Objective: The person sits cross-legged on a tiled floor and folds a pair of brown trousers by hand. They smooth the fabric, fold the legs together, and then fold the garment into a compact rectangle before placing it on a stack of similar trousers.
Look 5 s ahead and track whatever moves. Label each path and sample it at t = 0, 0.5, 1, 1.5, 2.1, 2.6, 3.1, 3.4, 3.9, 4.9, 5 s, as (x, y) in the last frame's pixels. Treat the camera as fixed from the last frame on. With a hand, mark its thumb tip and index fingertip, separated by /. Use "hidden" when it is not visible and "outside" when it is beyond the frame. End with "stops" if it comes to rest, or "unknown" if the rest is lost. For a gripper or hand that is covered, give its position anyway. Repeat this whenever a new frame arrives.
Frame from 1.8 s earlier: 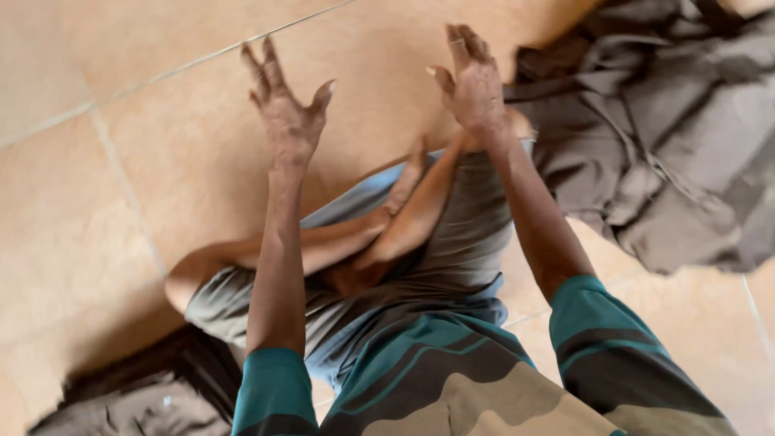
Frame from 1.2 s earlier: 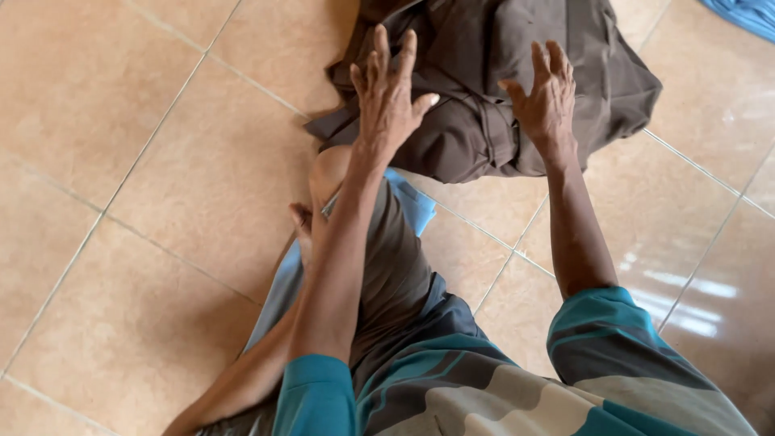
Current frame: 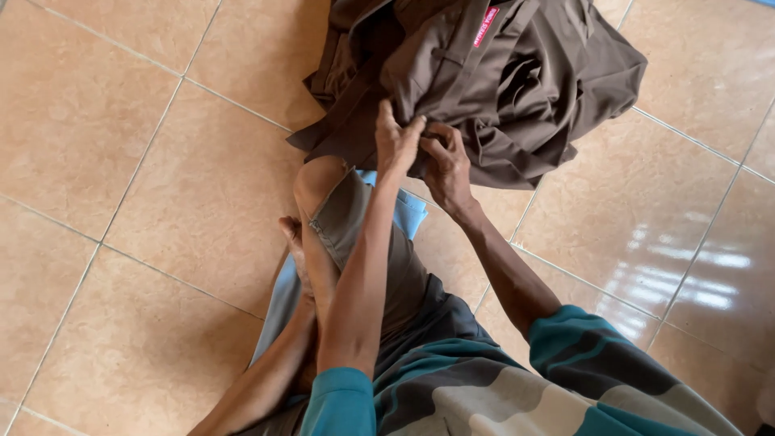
brown trousers: (466, 79) (207, 136) (211, 277) (183, 305) (196, 332) (105, 405) (179, 335) (182, 331) (182, 334) (167, 368) (147, 397)
left hand: (422, 114)/(398, 98) (126, 171)/(103, 181) (197, 344)/(194, 350) (155, 348)/(133, 342) (262, 329)/(198, 367) outside (220, 382)/(181, 375) (270, 332)/(226, 314) (282, 301)/(229, 301) (184, 371)/(190, 371) (165, 380)/(173, 383)
right hand: (435, 153)/(417, 144) (266, 167)/(222, 135) (266, 230)/(246, 195) (188, 355)/(187, 358) (241, 285)/(195, 281) (162, 255)/(165, 255) (229, 232)/(249, 231) (253, 266)/(268, 251) (261, 253)/(263, 232) (270, 277)/(275, 278) (243, 295)/(252, 293)

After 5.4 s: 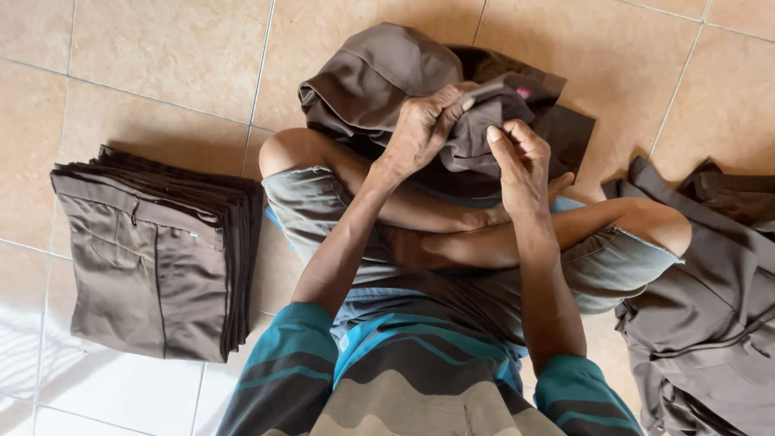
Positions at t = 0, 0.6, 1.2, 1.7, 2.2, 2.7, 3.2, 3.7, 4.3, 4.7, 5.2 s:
brown trousers: (442, 109) (443, 102) (441, 102) (451, 92) (417, 78) (445, 76) (470, 90) (469, 95) (474, 92) (472, 93) (468, 93)
left hand: (470, 105)/(479, 82) (462, 100)/(477, 87) (454, 110)/(471, 96) (398, 37)/(391, 28) (219, 24)/(211, 23) (238, 63)/(217, 74) (239, 68)/(232, 74) stops
right hand: (491, 129)/(508, 159) (484, 164)/(489, 137) (501, 133)/(505, 120) (437, 133)/(463, 112) (536, 134)/(530, 123) (557, 128)/(595, 112) (491, 149)/(498, 130) (507, 154)/(498, 142) (538, 123)/(530, 111) (490, 156)/(506, 136) (510, 159)/(503, 140)

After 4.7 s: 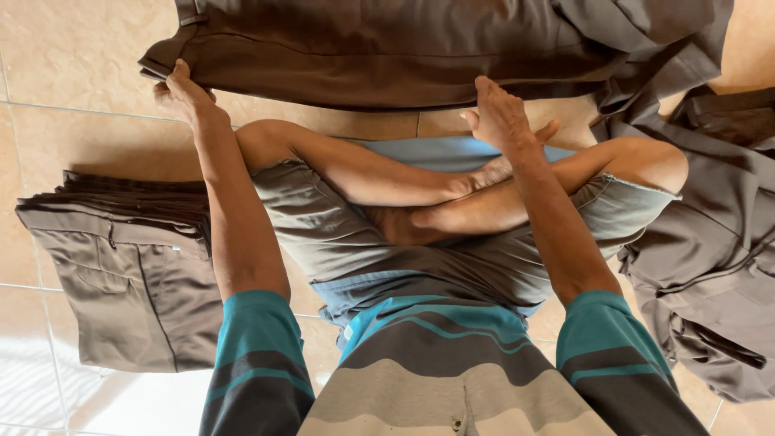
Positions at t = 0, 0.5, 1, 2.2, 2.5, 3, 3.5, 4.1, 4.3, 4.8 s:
brown trousers: (436, 48) (432, 50) (424, 43) (428, 46) (435, 42) (460, 25) (368, 23) outside outside (390, 26)
left hand: (183, 66)/(179, 74) (180, 67)/(178, 73) (180, 68)/(177, 72) (181, 70)/(176, 74) (177, 66)/(120, 75) (460, 62)/(464, 61) (321, 31)/outside outside (235, 14)/outside (373, 109)/(369, 76)
right hand: (467, 114)/(480, 90) (488, 115)/(478, 94) (473, 97)/(480, 82) (486, 99)/(485, 97) (491, 94)/(491, 91) (501, 63)/(494, 65) (495, 95)/(498, 65) (566, 9)/outside (573, 20)/outside (491, 118)/(504, 81)

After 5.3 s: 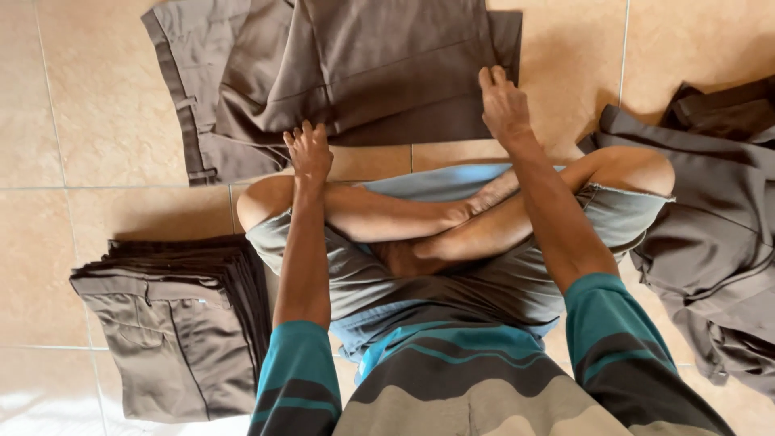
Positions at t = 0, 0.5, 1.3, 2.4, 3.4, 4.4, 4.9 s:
brown trousers: (345, 79) (344, 86) (343, 84) (341, 90) (349, 86) (343, 95) (342, 98)
left hand: (324, 152)/(320, 134) (329, 153)/(324, 135) (335, 153)/(321, 139) (346, 150)/(337, 124) (337, 131)/(324, 110) (336, 28)/(342, 27) (337, 31)/(334, 29)
right hand: (491, 103)/(485, 71) (494, 136)/(491, 125) (490, 103)/(504, 98) (499, 101)/(511, 103) (530, 103)/(537, 104) stops

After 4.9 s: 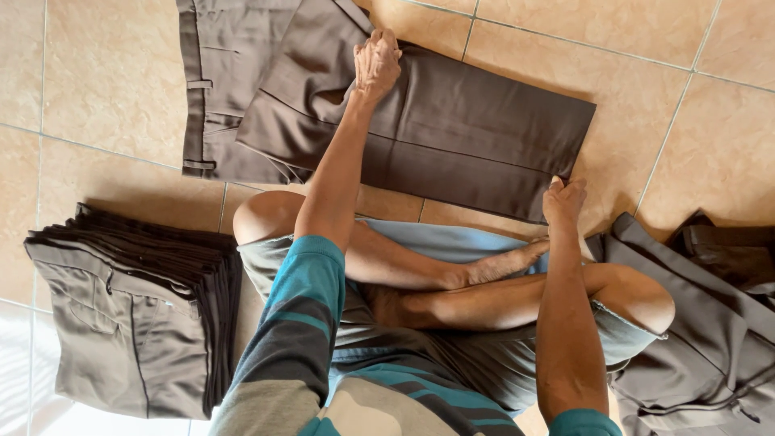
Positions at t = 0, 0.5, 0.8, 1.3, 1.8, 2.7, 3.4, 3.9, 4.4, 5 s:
brown trousers: (381, 121) (394, 119) (395, 116) (400, 127) (366, 125) (410, 122) (381, 116) (383, 106) (393, 111) (386, 111)
left hand: (395, 52)/(393, 49) (428, 84)/(421, 63) (416, 201)/(425, 178) (414, 192)/(424, 193) (427, 196)/(428, 199) (441, 203)/(448, 184) (424, 168)/(425, 164) (427, 178)/(412, 168) (433, 169)/(426, 160) (385, 156)/(380, 150)
right hand: (561, 181)/(567, 184) (568, 170)/(573, 184) (574, 171)/(577, 176) (576, 169)/(575, 178) (502, 145)/(493, 148) (551, 174)/(575, 166) (446, 148)/(445, 140) (544, 157)/(548, 160) (563, 161)/(581, 168) (544, 158)/(558, 158)

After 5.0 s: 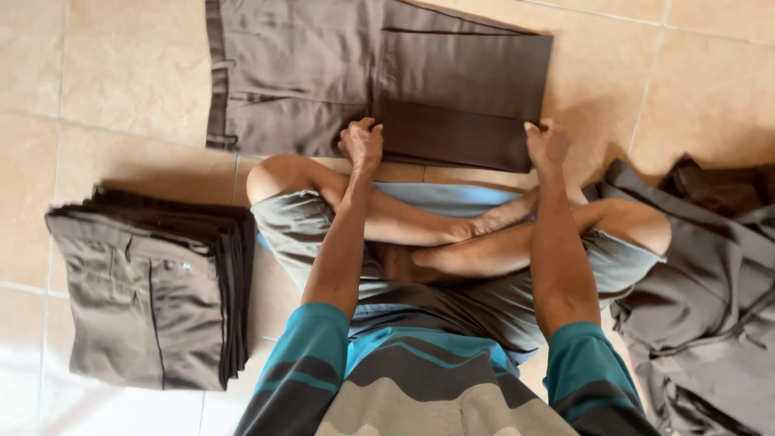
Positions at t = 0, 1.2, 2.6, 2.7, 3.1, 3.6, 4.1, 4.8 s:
brown trousers: (378, 85) (377, 90) (393, 80) (406, 82) (423, 85) (420, 89) (420, 88) (371, 37)
left hand: (379, 125)/(374, 121) (378, 117)/(377, 103) (440, 170)/(451, 149) (432, 152)/(437, 151) (357, 112)/(337, 109) (344, 118)/(334, 117) (355, 113)/(338, 114) (455, 31)/(469, 46)
right hand: (528, 122)/(541, 123) (531, 125)/(544, 128) (447, 113)/(461, 124) (475, 111)/(488, 117) (496, 113)/(496, 122) (487, 116)/(501, 113) (487, 130)/(486, 96) outside

